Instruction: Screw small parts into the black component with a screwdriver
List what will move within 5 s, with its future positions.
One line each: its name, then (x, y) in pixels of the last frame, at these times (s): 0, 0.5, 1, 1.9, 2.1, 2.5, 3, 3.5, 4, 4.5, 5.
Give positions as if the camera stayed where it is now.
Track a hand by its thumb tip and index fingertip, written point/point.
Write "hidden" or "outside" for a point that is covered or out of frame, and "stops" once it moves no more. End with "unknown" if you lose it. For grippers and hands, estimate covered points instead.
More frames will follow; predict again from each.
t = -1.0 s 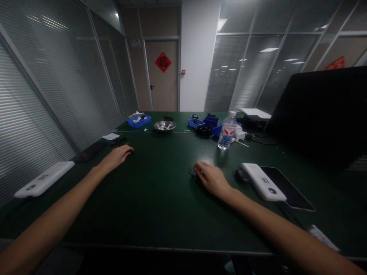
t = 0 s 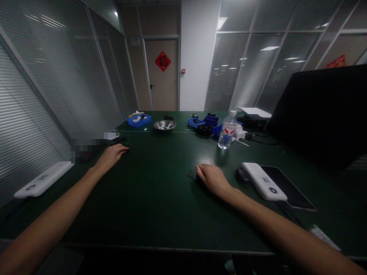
small black component: (126, 151) (124, 151) (124, 151) (128, 151) (128, 151) (128, 151) (147, 156) (177, 176) (180, 178) (179, 179) (178, 180)
left hand: (126, 152)/(130, 151) (125, 151)/(128, 152) (126, 152)/(127, 151) (128, 153)/(127, 152) (128, 153)/(128, 152) (129, 154)/(130, 151) (147, 157)/(149, 155) (180, 181)/(183, 176) (181, 180)/(184, 177) (183, 184)/(187, 182) (183, 183)/(188, 181)
right hand: (196, 168)/(200, 178) (196, 169)/(199, 176) (196, 168)/(199, 179) (194, 173)/(198, 178) (194, 174)/(197, 178) (194, 174)/(197, 179) (192, 178)/(194, 175) (191, 180)/(191, 181) (191, 179)/(191, 181) (188, 182)/(187, 183) (188, 181)/(188, 183)

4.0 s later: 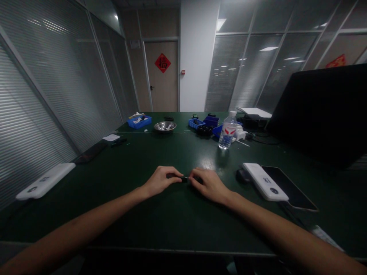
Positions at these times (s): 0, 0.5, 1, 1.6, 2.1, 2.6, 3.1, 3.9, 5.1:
small black component: (181, 179) (180, 180) (178, 181) (183, 182) (184, 184) (180, 187) (171, 176) (145, 160) (122, 155)
left hand: (181, 181)/(185, 178) (184, 185)/(188, 183) (184, 184)/(189, 182) (181, 178)/(188, 180) (188, 187)/(189, 184) (185, 193)/(184, 188) (173, 180)/(174, 177) (147, 163)/(150, 160) (123, 157)/(128, 155)
right hand: (191, 180)/(191, 182) (189, 183)/(188, 185) (189, 182)/(189, 184) (196, 178)/(198, 178) stops

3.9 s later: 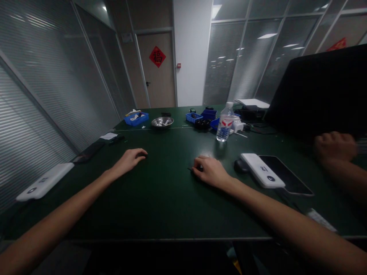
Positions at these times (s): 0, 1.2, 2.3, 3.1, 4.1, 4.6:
small black component: (143, 156) (120, 152) (119, 151) (120, 151) hidden hidden
left hand: (145, 159)/(148, 155) (121, 154)/(126, 152) (121, 152)/(123, 151) (124, 151)/(124, 151) (127, 154)/(127, 153) (126, 155)/(127, 154)

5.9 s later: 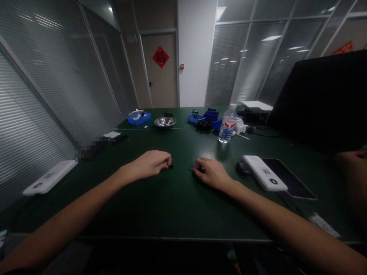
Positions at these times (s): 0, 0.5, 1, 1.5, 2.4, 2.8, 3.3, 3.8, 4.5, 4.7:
small black component: (170, 166) (184, 169) (184, 169) (183, 168) (184, 171) (181, 169) (183, 167) (185, 167) (184, 168) (185, 174)
left hand: (166, 165)/(168, 166) (183, 169)/(185, 171) (182, 170)/(185, 170) (182, 166)/(182, 165) (186, 175)/(194, 169) (187, 175)/(187, 170) (185, 172)/(188, 167) (186, 168)/(190, 164) (186, 171)/(190, 167) (187, 175)/(191, 173)

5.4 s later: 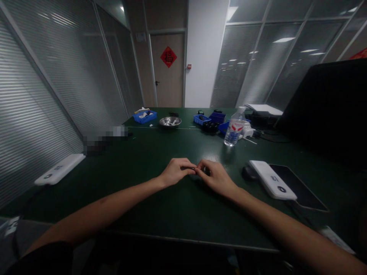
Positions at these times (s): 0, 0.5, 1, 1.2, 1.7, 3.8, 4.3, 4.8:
small black component: (190, 169) (188, 172) (192, 173) (191, 174) (191, 170) (123, 148) (124, 148) (184, 171)
left hand: (195, 173)/(199, 170) (191, 173)/(198, 173) (193, 172)/(201, 169) (191, 167)/(200, 167) (195, 175)/(199, 172) (127, 148)/(126, 149) (127, 149)/(125, 149) (183, 174)/(184, 172)
right hand: (197, 170)/(198, 173) (197, 173)/(198, 173) (202, 170)/(204, 171) (204, 169)/(206, 170) (204, 169)/(205, 170) (203, 170)/(205, 171) (202, 170)/(204, 171) (199, 173)/(201, 173)

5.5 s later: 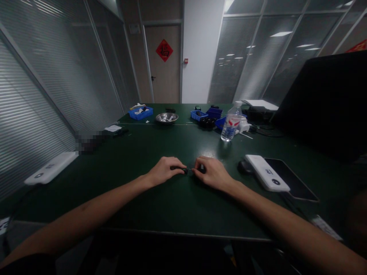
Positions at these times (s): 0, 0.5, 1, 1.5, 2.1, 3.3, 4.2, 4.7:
small black component: (182, 170) (185, 170) (183, 172) (181, 173) (186, 173) (184, 169) (122, 145) (122, 144)
left hand: (184, 173)/(189, 170) (184, 172)/(188, 169) (187, 176)/(190, 173) (187, 177)/(191, 174) (185, 172)/(193, 170) (188, 174)/(189, 170) (127, 145)/(127, 144) (127, 145)/(127, 145)

